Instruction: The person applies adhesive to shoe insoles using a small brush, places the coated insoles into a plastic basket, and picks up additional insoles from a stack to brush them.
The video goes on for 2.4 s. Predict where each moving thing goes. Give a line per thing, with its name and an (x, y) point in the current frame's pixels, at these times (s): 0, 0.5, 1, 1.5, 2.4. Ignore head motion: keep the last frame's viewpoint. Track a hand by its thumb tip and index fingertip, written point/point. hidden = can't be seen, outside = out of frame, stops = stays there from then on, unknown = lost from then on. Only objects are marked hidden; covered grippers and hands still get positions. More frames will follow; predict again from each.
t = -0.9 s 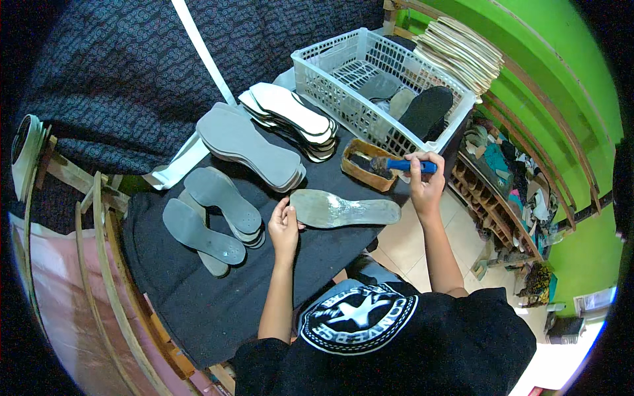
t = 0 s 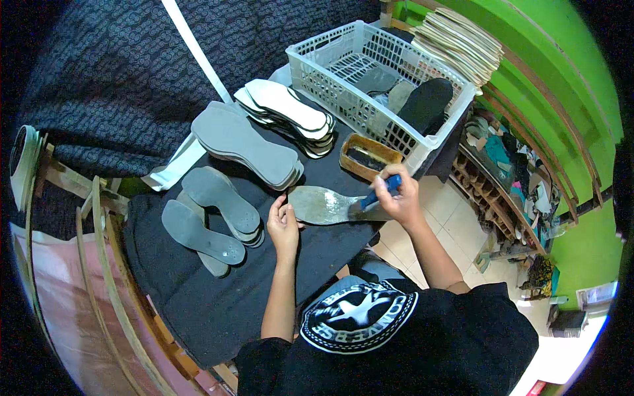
blue-handled glue brush: (375, 196) (388, 200) (404, 200) (411, 203) (409, 198)
right hand: (375, 182)/(383, 177) (394, 184)/(398, 178) (415, 184)/(418, 180) (426, 189)/(427, 184) (414, 194)/(413, 180)

